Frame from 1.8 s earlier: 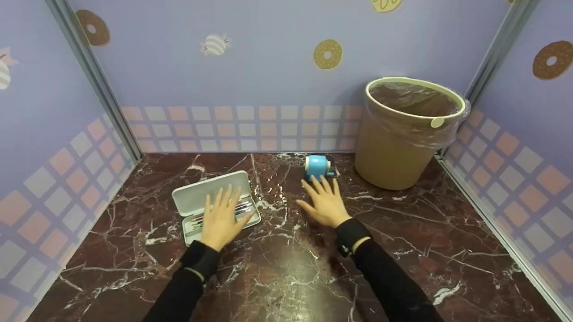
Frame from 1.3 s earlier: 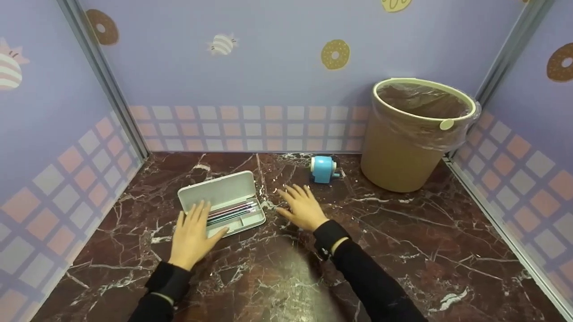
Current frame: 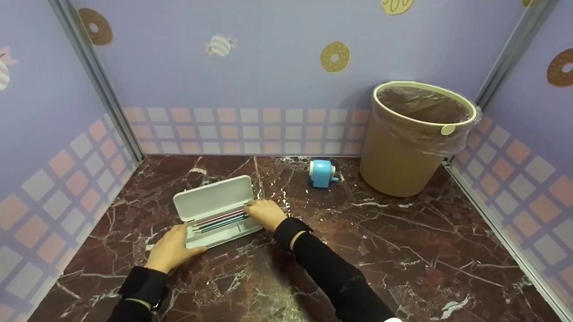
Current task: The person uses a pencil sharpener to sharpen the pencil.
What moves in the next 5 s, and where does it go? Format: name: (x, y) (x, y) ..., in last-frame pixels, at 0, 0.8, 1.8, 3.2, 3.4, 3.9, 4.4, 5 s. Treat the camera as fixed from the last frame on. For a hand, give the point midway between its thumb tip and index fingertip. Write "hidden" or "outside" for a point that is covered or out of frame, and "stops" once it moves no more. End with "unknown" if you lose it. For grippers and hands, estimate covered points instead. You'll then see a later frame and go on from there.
dark blue pencil: (221, 220) (221, 218) (222, 215) (230, 214) (245, 212) (293, 210) (314, 214) (321, 219)
left hand: (195, 232) (195, 233) (195, 233) (195, 234) (197, 233) (197, 232) (195, 233) (220, 222)
right hand: (249, 209) (249, 209) (248, 208) (262, 204) (276, 204) (307, 208) (328, 214) (333, 219)

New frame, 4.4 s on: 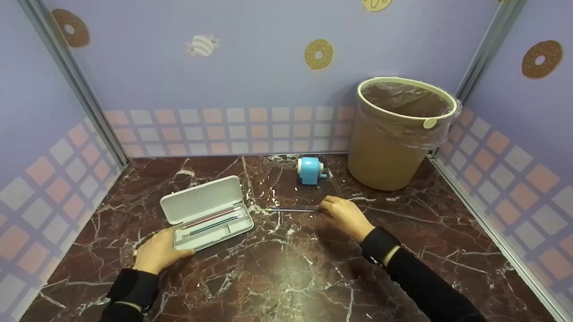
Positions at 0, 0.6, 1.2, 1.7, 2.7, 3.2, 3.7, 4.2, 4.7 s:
dark blue pencil: (296, 210) (304, 211) (301, 209) (304, 209) (309, 213) (309, 220) (311, 224) (308, 223) (305, 224)
left hand: (184, 235) (209, 223) (285, 211) (303, 213) (305, 216) (295, 224) (288, 222) (294, 221) (282, 224)
right hand: (317, 210) (322, 215) (312, 223) (309, 229) (317, 227) (327, 215) (324, 220) (325, 220) (330, 220)

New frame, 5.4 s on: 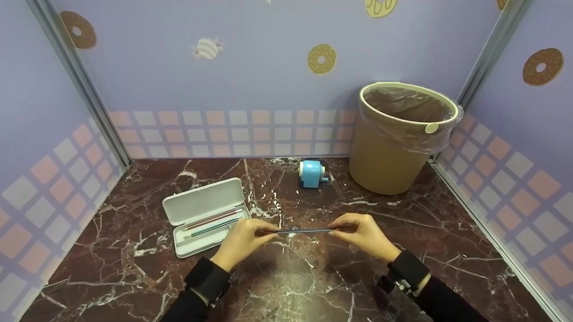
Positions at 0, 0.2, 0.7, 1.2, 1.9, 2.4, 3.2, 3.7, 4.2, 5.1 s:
dark blue pencil: (301, 231) (299, 230) (293, 235) (293, 236) (292, 235) (291, 235) (288, 235) (286, 237) (285, 238) (287, 241)
blue hand-crank pencil sharpener: (311, 174) (311, 174) (311, 174) (311, 174) (310, 172) (310, 172) (322, 190) (333, 217) (335, 237) (333, 243)
left hand: (274, 230) (269, 230) (262, 235) (261, 234) (262, 234) (261, 234) (258, 235) (257, 237) stops
right hand: (327, 227) (329, 217) (325, 181) (321, 164) (312, 164) (310, 167) (322, 186) (336, 213) (339, 232) (335, 239)

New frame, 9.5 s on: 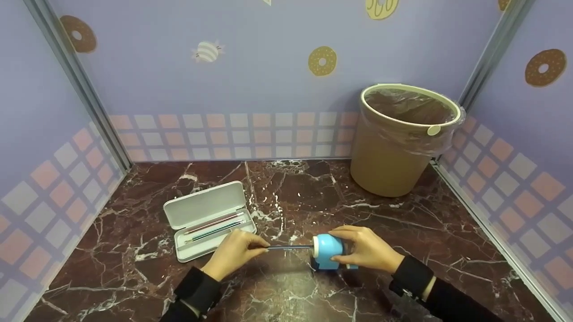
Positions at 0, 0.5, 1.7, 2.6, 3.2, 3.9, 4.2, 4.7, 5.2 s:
blue hand-crank pencil sharpener: (328, 251) (327, 251) (327, 251) (327, 251) (315, 255) stops
left hand: (265, 245) (267, 245) (269, 247) (284, 247) (305, 255) stops
right hand: (327, 242) (327, 243) (325, 243) (325, 243) (312, 247) (309, 246) (310, 247) (314, 246) (335, 262)

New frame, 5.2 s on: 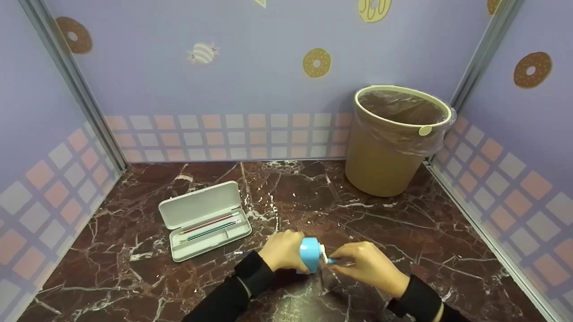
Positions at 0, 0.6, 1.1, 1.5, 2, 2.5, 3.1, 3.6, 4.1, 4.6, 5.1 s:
right hand: (328, 260) (330, 256) (329, 248) (328, 241) (326, 233) (324, 230) (324, 231) (324, 240) (327, 252) (326, 261) (324, 265)

